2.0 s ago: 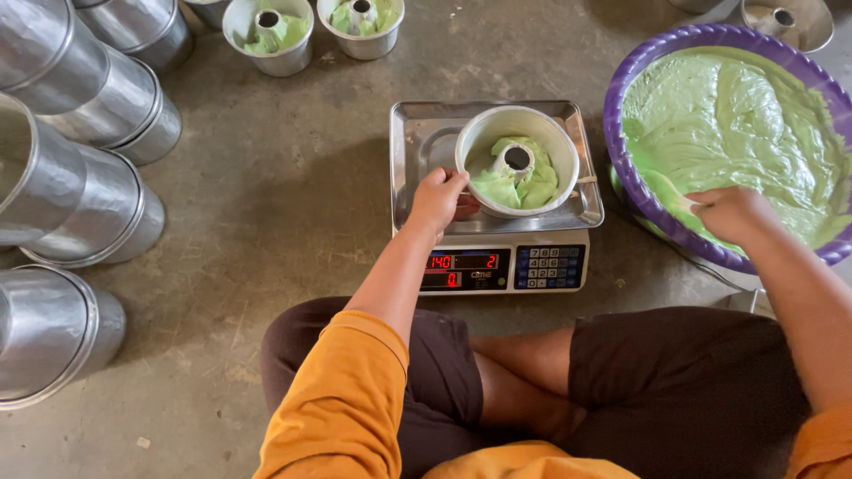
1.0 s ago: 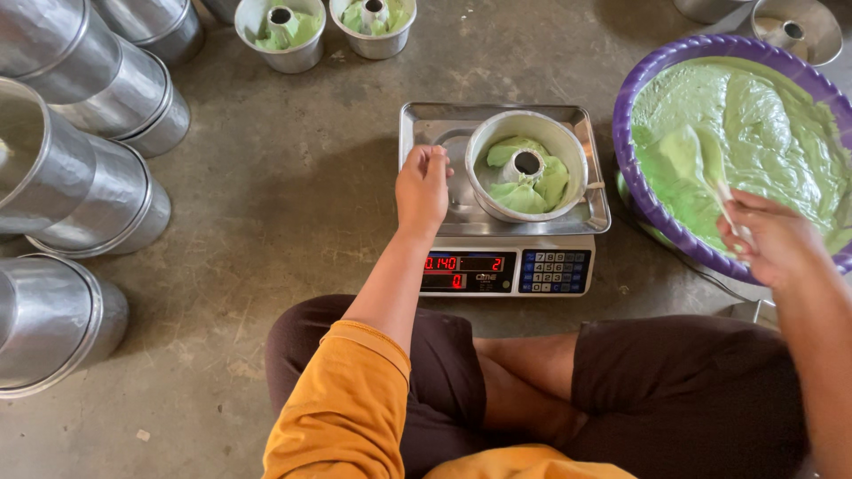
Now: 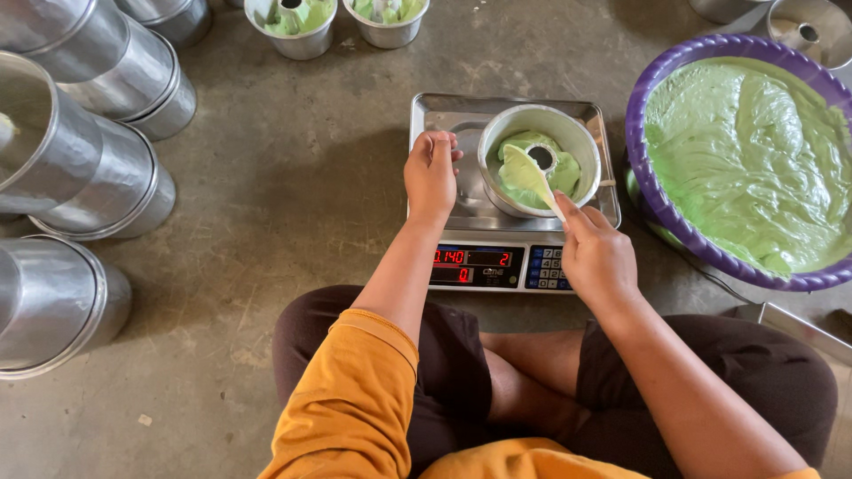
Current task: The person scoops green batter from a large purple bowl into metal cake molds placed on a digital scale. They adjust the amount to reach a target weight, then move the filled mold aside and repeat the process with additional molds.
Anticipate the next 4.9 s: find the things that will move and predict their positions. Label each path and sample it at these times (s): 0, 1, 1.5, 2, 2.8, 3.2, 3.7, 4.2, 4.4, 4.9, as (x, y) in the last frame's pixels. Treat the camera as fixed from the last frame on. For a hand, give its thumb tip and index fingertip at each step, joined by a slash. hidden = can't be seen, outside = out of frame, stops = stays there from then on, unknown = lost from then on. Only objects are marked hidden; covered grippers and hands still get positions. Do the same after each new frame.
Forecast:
white plastic spoon: (531, 177) (540, 169) (550, 167) (571, 156) (706, 213) (719, 194) (716, 201) (709, 198) (699, 195) (701, 196)
small metal tube cake mold: (538, 160) (538, 160) (538, 160) (538, 160) (538, 160) (541, 158) (278, 156) (355, 56) outside outside
left hand: (443, 136)/(454, 142) (445, 136)/(456, 142) (445, 136)/(456, 142) (445, 139)/(456, 143) (452, 137)/(462, 144) (489, 159)/(487, 176) (213, 179)/(242, 170) (310, 26)/(329, 34) outside/(360, 8) (143, 186)/(140, 190)
right hand: (570, 226)/(556, 193) (573, 220)/(563, 189) (585, 220)/(577, 189) (598, 209)/(602, 179) (737, 240)/(731, 223) (752, 232)/(754, 212) (747, 236)/(748, 220) (733, 221)/(734, 204) (717, 210)/(718, 191) (722, 220)/(722, 193)

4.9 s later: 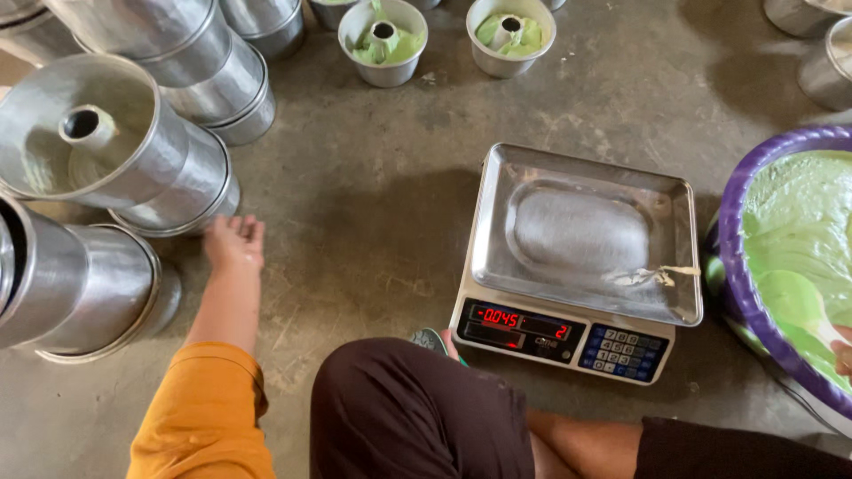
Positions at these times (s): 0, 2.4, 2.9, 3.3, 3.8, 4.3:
white plastic spoon: (799, 306) hidden hidden hidden (834, 312) (841, 302)
small metal tube cake mold: hidden (64, 131) (85, 149) (231, 199) (403, 221) (430, 227)
small metal tube cake mold: hidden (79, 141) (104, 159) (249, 209) (405, 236) (411, 229)
left hand: (217, 200)/(212, 201) (42, 139)/(64, 135) (99, 144)/(120, 151) (270, 236)/(268, 235) (385, 272)/(390, 263) (454, 283)/(449, 237)

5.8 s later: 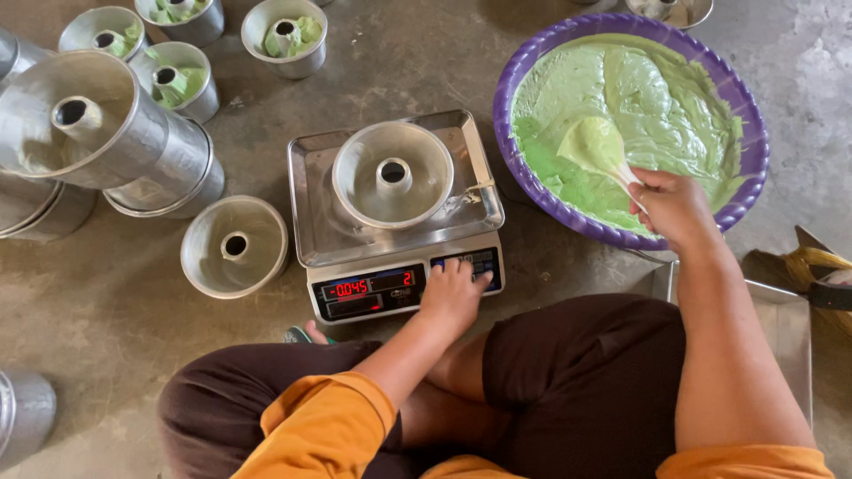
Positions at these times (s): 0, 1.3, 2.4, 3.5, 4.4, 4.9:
white plastic spoon: (600, 150) (588, 187) (484, 71) (369, 193) (544, 170) (548, 168)
small metal tube cake mold: (393, 174) (393, 174) (393, 174) (386, 175) (370, 174) (375, 174)
left hand: (474, 290)/(490, 273) (296, 189)/(298, 170) (312, 186)/(316, 180) (337, 197)/(336, 189) (302, 185)/(305, 185) (327, 195)/(333, 200)
right hand: (631, 188)/(627, 171) (628, 181)/(603, 176) (552, 104)/(545, 84) (418, 210)/(397, 195) (580, 164)/(552, 162) (564, 183)/(560, 175)

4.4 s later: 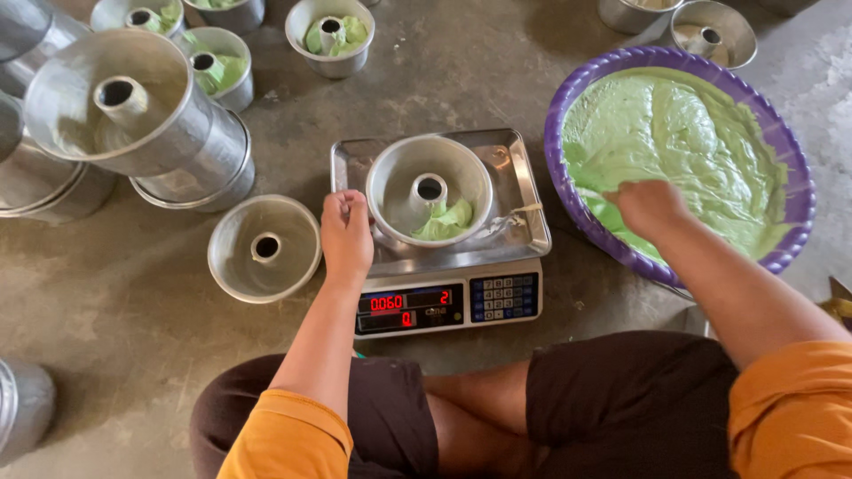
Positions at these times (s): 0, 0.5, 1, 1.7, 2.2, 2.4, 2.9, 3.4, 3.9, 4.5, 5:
white plastic spoon: (595, 200) (599, 198) (662, 101) (431, 223) (463, 182) (618, 80) (611, 208) (611, 192) (670, 119) (429, 199) (424, 206)
left hand: (358, 195)/(359, 195) (380, 207)/(384, 212) (375, 205)/(381, 211) (391, 217)/(399, 219) (372, 206)/(377, 222) (335, 192)/(342, 202) (341, 194)/(346, 192) (371, 198)/(380, 198) (394, 219)/(398, 223) (301, 192)/(311, 183) (303, 191)/(318, 185)
right hand: (635, 198)/(603, 192) (615, 215)/(610, 205) (692, 148)/(689, 128) (494, 239)/(465, 222) (513, 218)/(508, 194) (642, 156)/(640, 138) (656, 211)/(626, 211) (636, 213)/(628, 206) (700, 168)/(694, 153) (492, 238)/(466, 212) (482, 242)/(458, 215)

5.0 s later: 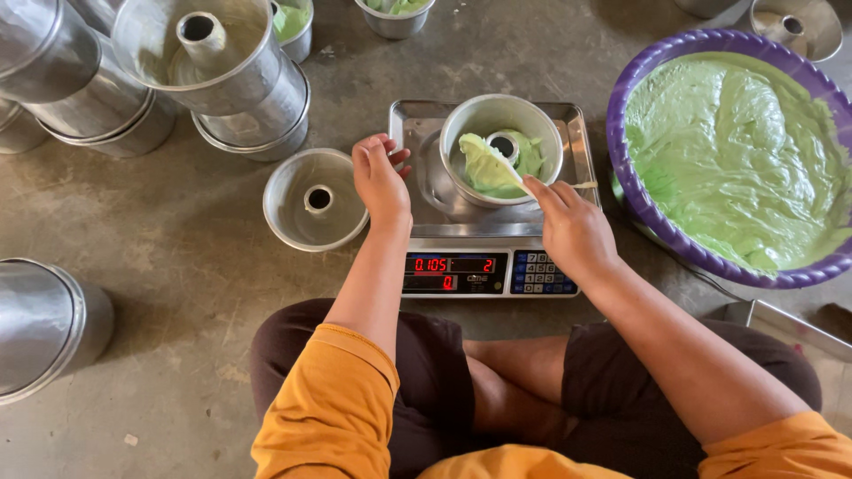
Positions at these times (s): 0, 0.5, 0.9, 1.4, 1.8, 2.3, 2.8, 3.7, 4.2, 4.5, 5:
white plastic spoon: (494, 166) (501, 142) (685, 64) (781, 234) (759, 242) (707, 212) (653, 97) (786, 76) (755, 249) (775, 205) (504, 174)
left hand: (372, 141)/(385, 138) (375, 143)/(389, 140) (377, 145)/(388, 140) (384, 146)/(394, 145) (390, 147)/(400, 147) (439, 159)/(442, 159) (462, 185)/(463, 194) (381, 148)/(393, 143) (397, 150)/(409, 148) (419, 150)/(435, 156) (441, 158)/(449, 163)
right hand: (547, 208)/(529, 178) (548, 194)/(536, 165) (706, 166)/(694, 131) (811, 289)/(808, 269) (823, 268)/(790, 228) (756, 245)/(747, 228) (680, 171)/(679, 145) (794, 174)/(784, 160) (790, 278)/(787, 253) (792, 246)/(794, 230) (554, 188)/(536, 174)

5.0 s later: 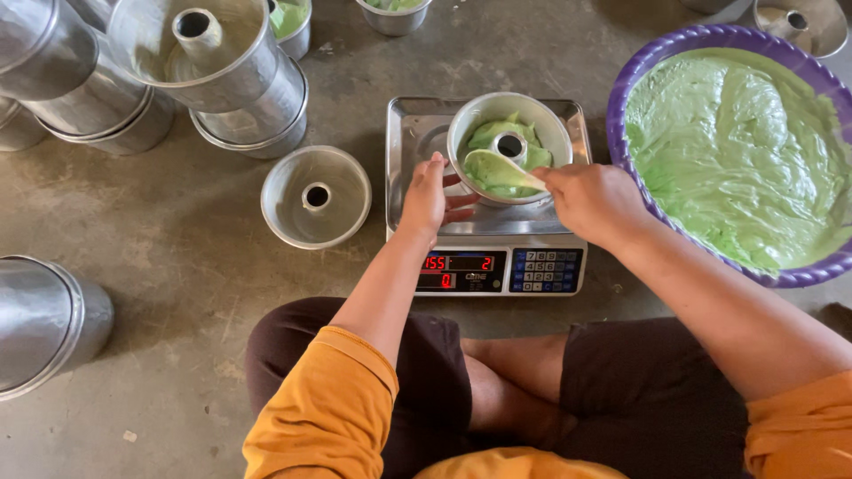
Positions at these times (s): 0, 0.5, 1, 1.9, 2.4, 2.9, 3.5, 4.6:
white plastic spoon: (501, 172) (670, 90) (788, 232) (784, 98) (680, 115) (669, 112) (672, 110) (731, 115)
small metal tube cake mold: (509, 148) (509, 148) (509, 148) (509, 148) (511, 148) (391, 20) outside outside
small metal tube cake mold: (315, 197) (315, 197) (315, 197) (315, 197) (315, 197) (315, 197) (315, 197) (444, 150)
left hand: (437, 155)/(446, 160) (425, 150)/(431, 152) (427, 150)/(433, 154) (427, 150)/(442, 158) (438, 140)/(467, 160) outside/(363, 2) (413, 81)/(411, 85) (348, 144)/(380, 165)
right hand: (552, 186)/(533, 172) (708, 173)/(705, 152) (805, 282)/(806, 262) (766, 164)/(756, 143) (674, 174)/(664, 151) (676, 171)/(658, 152) (676, 170)/(659, 153) (712, 173)/(708, 152)

